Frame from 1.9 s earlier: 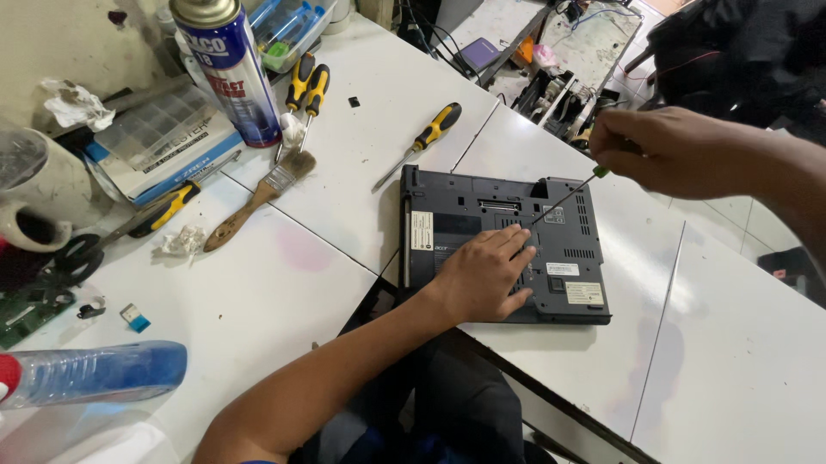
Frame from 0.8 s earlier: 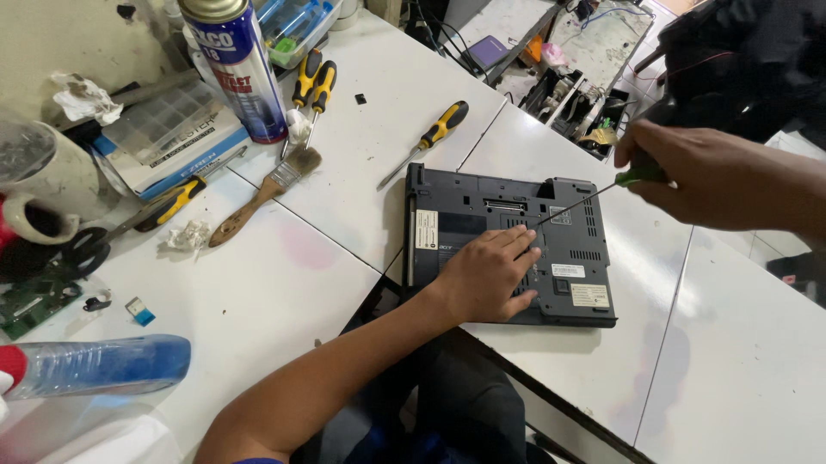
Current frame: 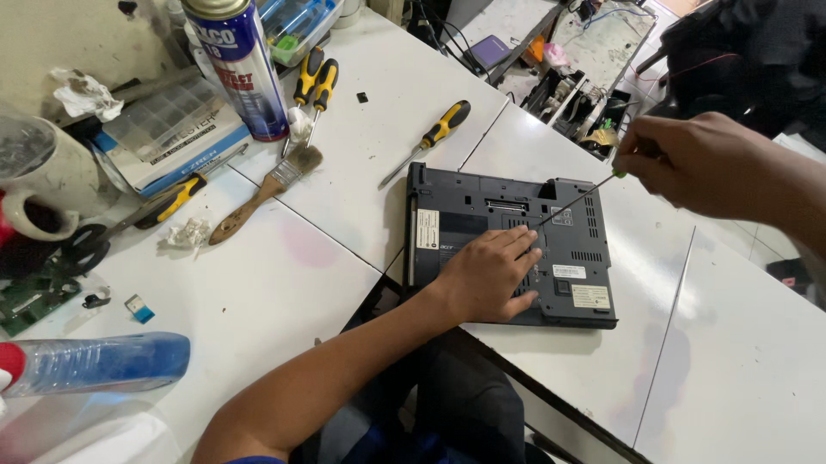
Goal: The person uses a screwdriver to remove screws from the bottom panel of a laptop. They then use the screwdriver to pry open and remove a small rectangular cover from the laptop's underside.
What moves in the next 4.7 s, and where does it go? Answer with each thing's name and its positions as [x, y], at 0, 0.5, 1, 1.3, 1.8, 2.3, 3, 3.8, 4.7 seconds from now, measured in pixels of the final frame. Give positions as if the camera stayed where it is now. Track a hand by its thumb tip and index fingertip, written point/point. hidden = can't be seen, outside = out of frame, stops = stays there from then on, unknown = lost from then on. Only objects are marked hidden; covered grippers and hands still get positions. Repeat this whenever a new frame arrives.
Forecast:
right hand: [624, 162]/[629, 165] [618, 193]/[618, 169] [639, 170]/[638, 172] [634, 176]/[634, 162] [620, 165]/[622, 162] [634, 173]/[646, 166] [671, 135]/[616, 187] [647, 147]/[641, 172] [630, 173]/[618, 149]

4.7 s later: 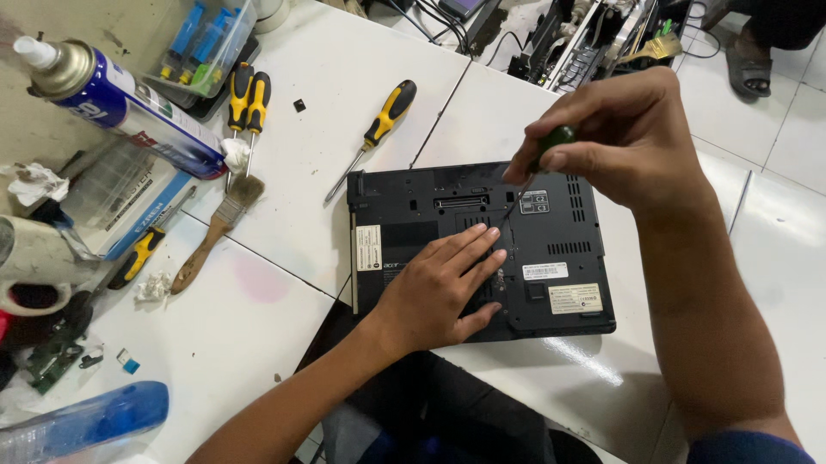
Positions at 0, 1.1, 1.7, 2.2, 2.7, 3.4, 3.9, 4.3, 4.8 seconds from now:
green-handled screwdriver: [527, 184] [532, 204] [532, 222] [541, 218] [547, 225] [550, 222] [556, 217] [560, 235] [547, 233]
left hand: [499, 305]/[504, 253] [523, 261]/[531, 245] [525, 256]/[533, 240] [524, 258]/[534, 241] [530, 259]/[536, 239] [530, 257]/[544, 233] [530, 254]/[542, 228] [531, 261]/[545, 240] [532, 260]/[549, 235]
right hand: [547, 167]/[533, 134] [501, 229]/[552, 195] [507, 227]/[565, 189] [550, 221]/[554, 179] [538, 214]/[591, 185] [558, 218]/[556, 181] [567, 193]/[560, 183] [582, 239]/[540, 207] [579, 230]/[534, 210]

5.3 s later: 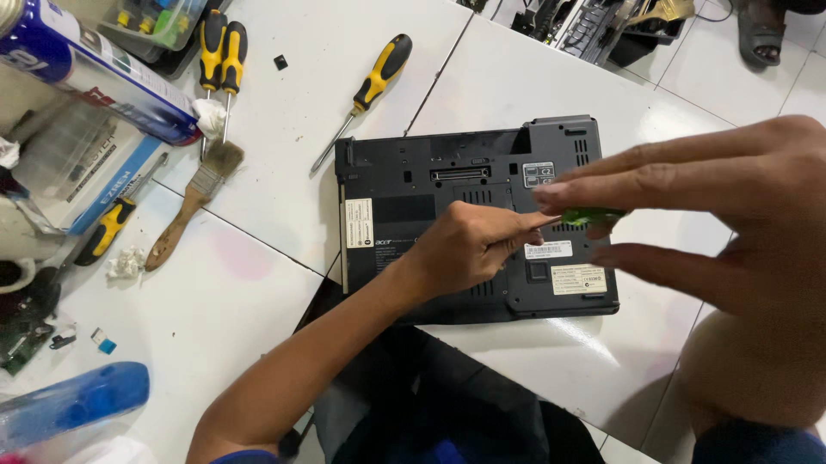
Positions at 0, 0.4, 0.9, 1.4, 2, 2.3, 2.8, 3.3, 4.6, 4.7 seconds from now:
left hand: [532, 239]/[556, 212] [534, 241]/[556, 218] [534, 263]/[543, 239] [533, 262]/[546, 248] [532, 256]/[545, 243] [533, 253]/[542, 243] [534, 256]/[545, 244] stops
right hand: [588, 252]/[543, 196] [564, 241]/[584, 186] [551, 239]/[578, 191] [530, 217]/[566, 184] [537, 217]/[572, 165] [534, 212]/[574, 166] [543, 210]/[576, 158] [557, 214]/[578, 157] [546, 249]/[554, 189] [550, 247]/[561, 195]

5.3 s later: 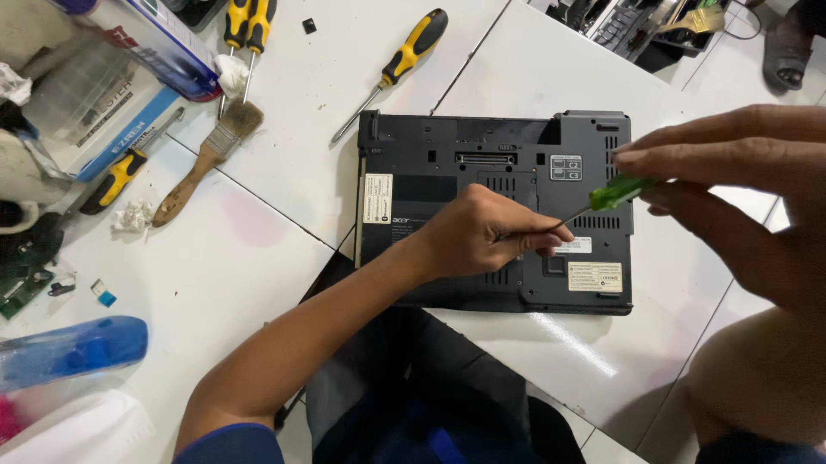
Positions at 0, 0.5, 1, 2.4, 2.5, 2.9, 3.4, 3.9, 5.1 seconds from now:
green-handled screwdriver: [585, 210] [590, 209] [588, 205] [586, 208] [589, 212] [585, 212] [587, 220] [597, 227] [593, 222]
right hand: [644, 196]/[622, 153] [629, 221]/[628, 141] [611, 222]/[602, 156] [637, 227]/[640, 154] [652, 212]/[640, 176] [637, 235]/[630, 168] [635, 228]/[632, 175] [656, 244]/[642, 186] [639, 235]/[634, 197]

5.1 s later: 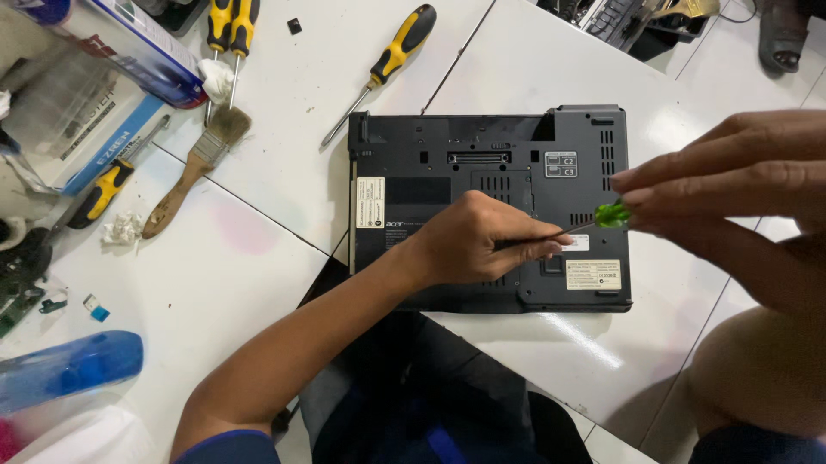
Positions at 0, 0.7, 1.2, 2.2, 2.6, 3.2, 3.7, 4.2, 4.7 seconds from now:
green-handled screwdriver: [589, 223] [582, 238] [586, 218] [572, 248] [585, 240] [564, 234] [573, 247] [581, 230] [577, 222]
left hand: [552, 255]/[569, 237] [552, 261]/[570, 236] [548, 254]/[558, 235] [558, 253]/[561, 250] [552, 260]/[558, 250] [549, 262]/[554, 249] [544, 262]/[547, 249] [554, 252]/[562, 230] [561, 241]/[567, 229]
right hand: [635, 238]/[628, 200] [648, 262]/[621, 213] [640, 231]/[613, 176] [647, 261]/[596, 222] [627, 279]/[616, 238] [608, 243]/[577, 209] [620, 283]/[597, 260] [616, 234]/[610, 195] [597, 253]/[585, 195]

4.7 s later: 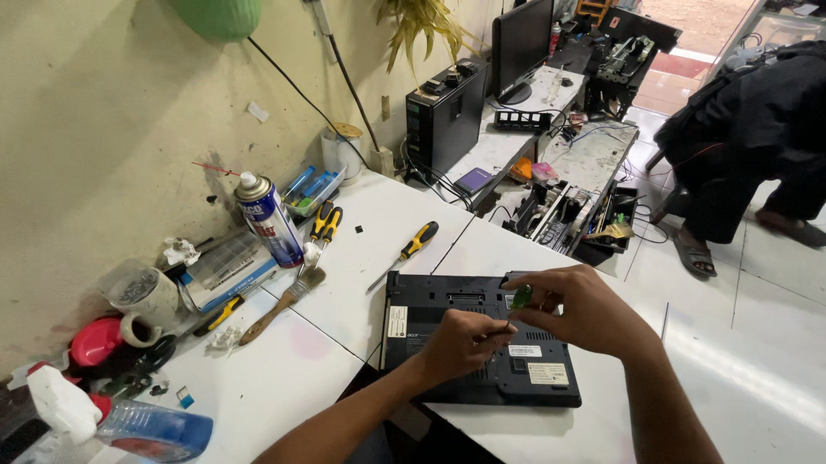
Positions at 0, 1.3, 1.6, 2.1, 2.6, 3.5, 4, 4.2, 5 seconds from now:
left hand: [512, 333]/[514, 326] [514, 337]/[511, 335] [509, 331]/[509, 335] [508, 339]/[511, 339] [506, 339]/[514, 340] [507, 346]/[519, 343] [506, 348]/[519, 342] [501, 343]/[518, 342] [509, 340]/[515, 331]
right hand: [516, 315]/[507, 290] [505, 326]/[498, 329] [512, 319]/[498, 319] [504, 330]/[498, 332] [516, 323]/[498, 317] [524, 320]/[502, 300] [523, 316]/[516, 304] [527, 306]/[504, 293] [533, 304]/[511, 290]

